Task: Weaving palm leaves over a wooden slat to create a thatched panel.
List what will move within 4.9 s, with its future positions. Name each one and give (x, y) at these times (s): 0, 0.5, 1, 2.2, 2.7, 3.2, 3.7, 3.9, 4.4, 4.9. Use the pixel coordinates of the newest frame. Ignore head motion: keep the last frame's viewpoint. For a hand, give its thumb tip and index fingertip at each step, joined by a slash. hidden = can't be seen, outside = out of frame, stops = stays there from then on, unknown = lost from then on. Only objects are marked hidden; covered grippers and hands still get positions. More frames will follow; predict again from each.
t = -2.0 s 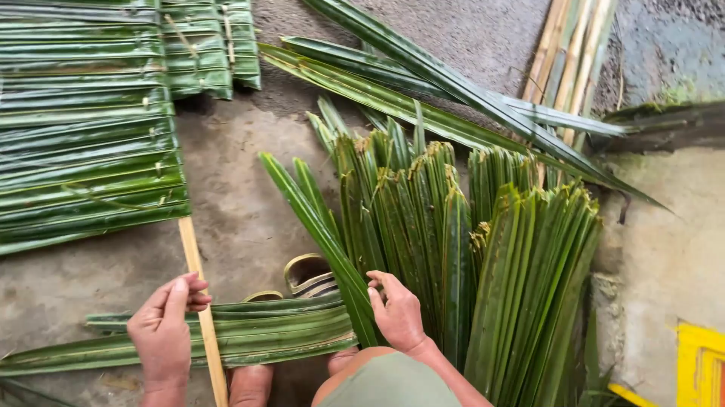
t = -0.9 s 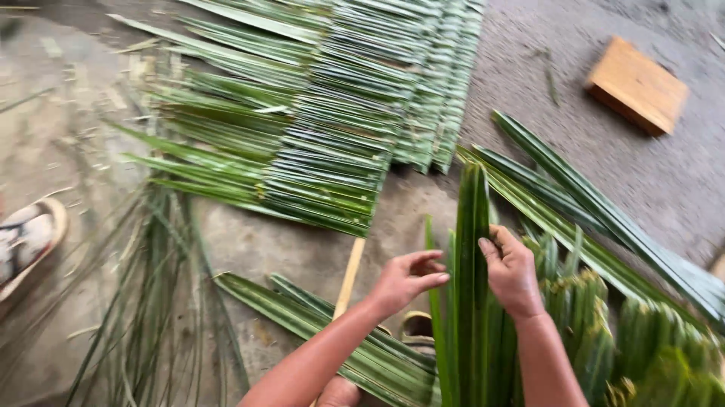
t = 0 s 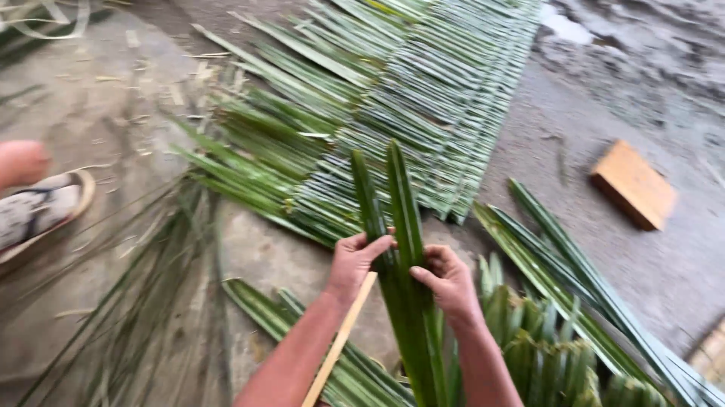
pair of long green palm leaves: (406, 294) (418, 294) (418, 291) (416, 293) (360, 256) (371, 288) stops
left hand: (396, 240)/(393, 233) (421, 250)/(416, 243) (428, 264)/(420, 248) (426, 258)/(415, 247) (289, 225)/(279, 218) (329, 270)/(319, 276) (328, 269)/(316, 278) (329, 268)/(318, 277) (336, 268)/(326, 278) (353, 276)/(343, 279)
right hand: (407, 270)/(418, 251) (408, 280)/(416, 262) (411, 275)/(419, 260) (407, 277)/(415, 260) (379, 268)/(378, 254) (383, 298)/(384, 290) (384, 294)/(383, 284) stops

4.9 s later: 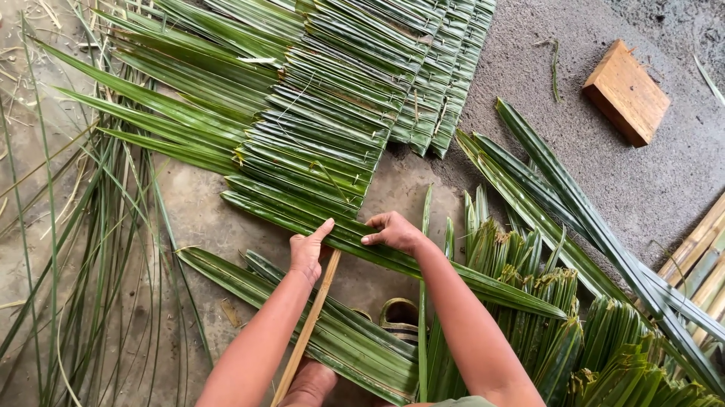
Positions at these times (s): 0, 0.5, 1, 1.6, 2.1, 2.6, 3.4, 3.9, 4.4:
right hand: (359, 244)/(358, 232) (361, 244)/(361, 233) (361, 254)/(369, 233) (355, 240)/(368, 218) (354, 236)/(359, 226) (353, 238)/(359, 226) (352, 238)/(358, 226) (351, 238)/(357, 226) (358, 259)/(370, 236)

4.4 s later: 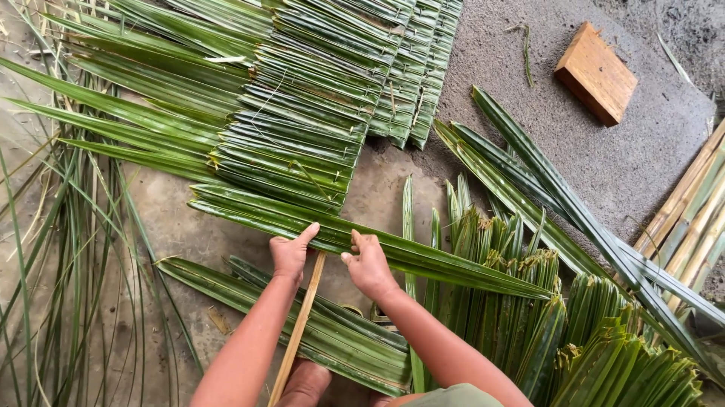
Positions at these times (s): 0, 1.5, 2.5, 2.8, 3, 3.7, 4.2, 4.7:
pair of long green palm leaves: (333, 235) (312, 229) (251, 210) (256, 212) stops
left hand: (319, 230)/(307, 234) (318, 225)/(308, 229) (153, 206)/(141, 208) (280, 228)/(282, 235) (320, 220)/(316, 231) (313, 231)/(304, 240) (316, 229)/(307, 238) (313, 231)/(304, 244)
right hand: (343, 257)/(354, 232) (318, 223)/(322, 223) (319, 223)/(323, 222) (318, 222)/(322, 221) (318, 223)/(323, 222) (329, 215)/(348, 207) (341, 216)/(340, 217) (334, 235)/(341, 235)

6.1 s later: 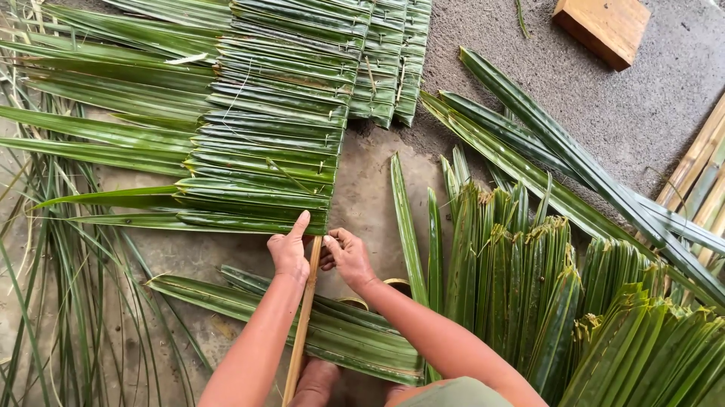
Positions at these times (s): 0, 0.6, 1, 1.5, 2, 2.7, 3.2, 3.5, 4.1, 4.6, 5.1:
left hand: (308, 219)/(298, 227) (308, 218)/(297, 233) (308, 220)/(298, 229) (308, 219)/(297, 232) (312, 213)/(301, 226) stops
right hand: (325, 237)/(322, 237) (327, 240)/(331, 233) (327, 239)/(331, 245) (328, 236)/(334, 236) (313, 205)/(317, 203) (310, 202)/(316, 200) (323, 210)/(325, 212) (310, 204)/(315, 204) (327, 160)/(323, 146) (264, 166)/(259, 161) (266, 157)/(265, 152)

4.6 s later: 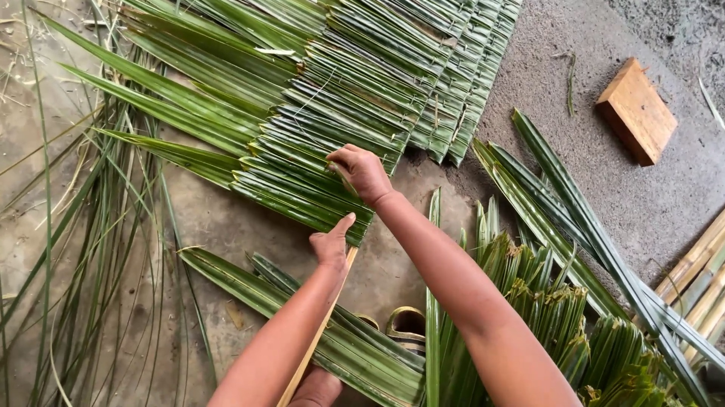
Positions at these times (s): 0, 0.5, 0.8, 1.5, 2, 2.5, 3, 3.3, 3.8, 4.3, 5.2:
thin yellow-green stitching strip: (343, 176) (352, 178) (390, 192) (368, 223) (355, 219) (355, 217) (354, 210) (352, 207) (347, 208) (351, 205) (354, 210)
left hand: (354, 220)/(336, 228) (353, 217)/(331, 229) (350, 214)/(324, 230) (350, 211)/(329, 222) (350, 210)/(330, 223) (352, 211)/(330, 225) (351, 207)/(325, 223) (351, 204)/(330, 220) (345, 207)/(332, 219) (352, 206)/(333, 223) (355, 210)/(339, 216)
right hand: (328, 166)/(325, 160) (334, 158)/(335, 155) (385, 179)/(387, 181) (364, 209)/(365, 209) (362, 212)/(363, 214) (363, 212)/(362, 213) (357, 213)/(361, 205) (346, 212)/(353, 209) (358, 219)/(368, 223) stops

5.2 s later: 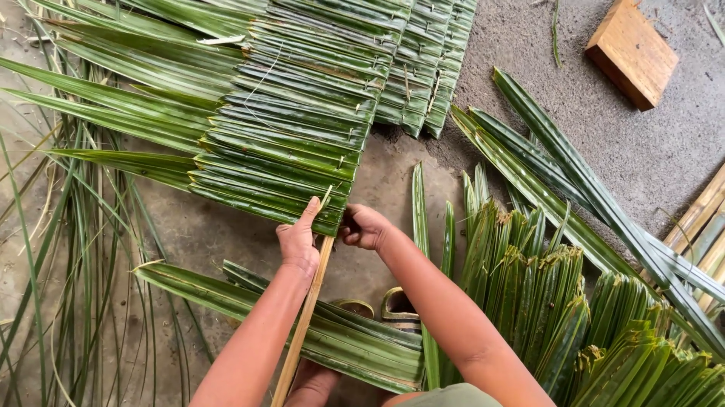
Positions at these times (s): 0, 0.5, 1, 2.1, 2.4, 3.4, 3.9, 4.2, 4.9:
thatched palm panel on wooden slat: (306, 90) (303, 88) (301, 90) (311, 65) (340, 42) (338, 87) (415, 141) stops
pair of long green palm leaves: (249, 191) (250, 189) (250, 192) (255, 192) (262, 197) (282, 172) (335, 194) stops
thin yellow-green stitching strip: (326, 198) (323, 201) (318, 206) (321, 233) (322, 239) (329, 219) (321, 237) stops
left hand: (324, 197)/(311, 206) (318, 203)/(302, 218) (320, 202)/(313, 219) (297, 213)/(320, 236) (318, 235)/(337, 248) (337, 215)/(345, 232) (330, 261)/(333, 269) (357, 257)/(357, 266) (379, 278)/(376, 286)
right hand: (332, 205)/(341, 212) (328, 221)/(328, 212) (309, 234)/(310, 233) (320, 243)/(311, 242) (346, 181)/(337, 181) (449, 271)/(447, 257) (473, 351)/(468, 340) (487, 375)/(482, 361) (472, 347)/(478, 335)

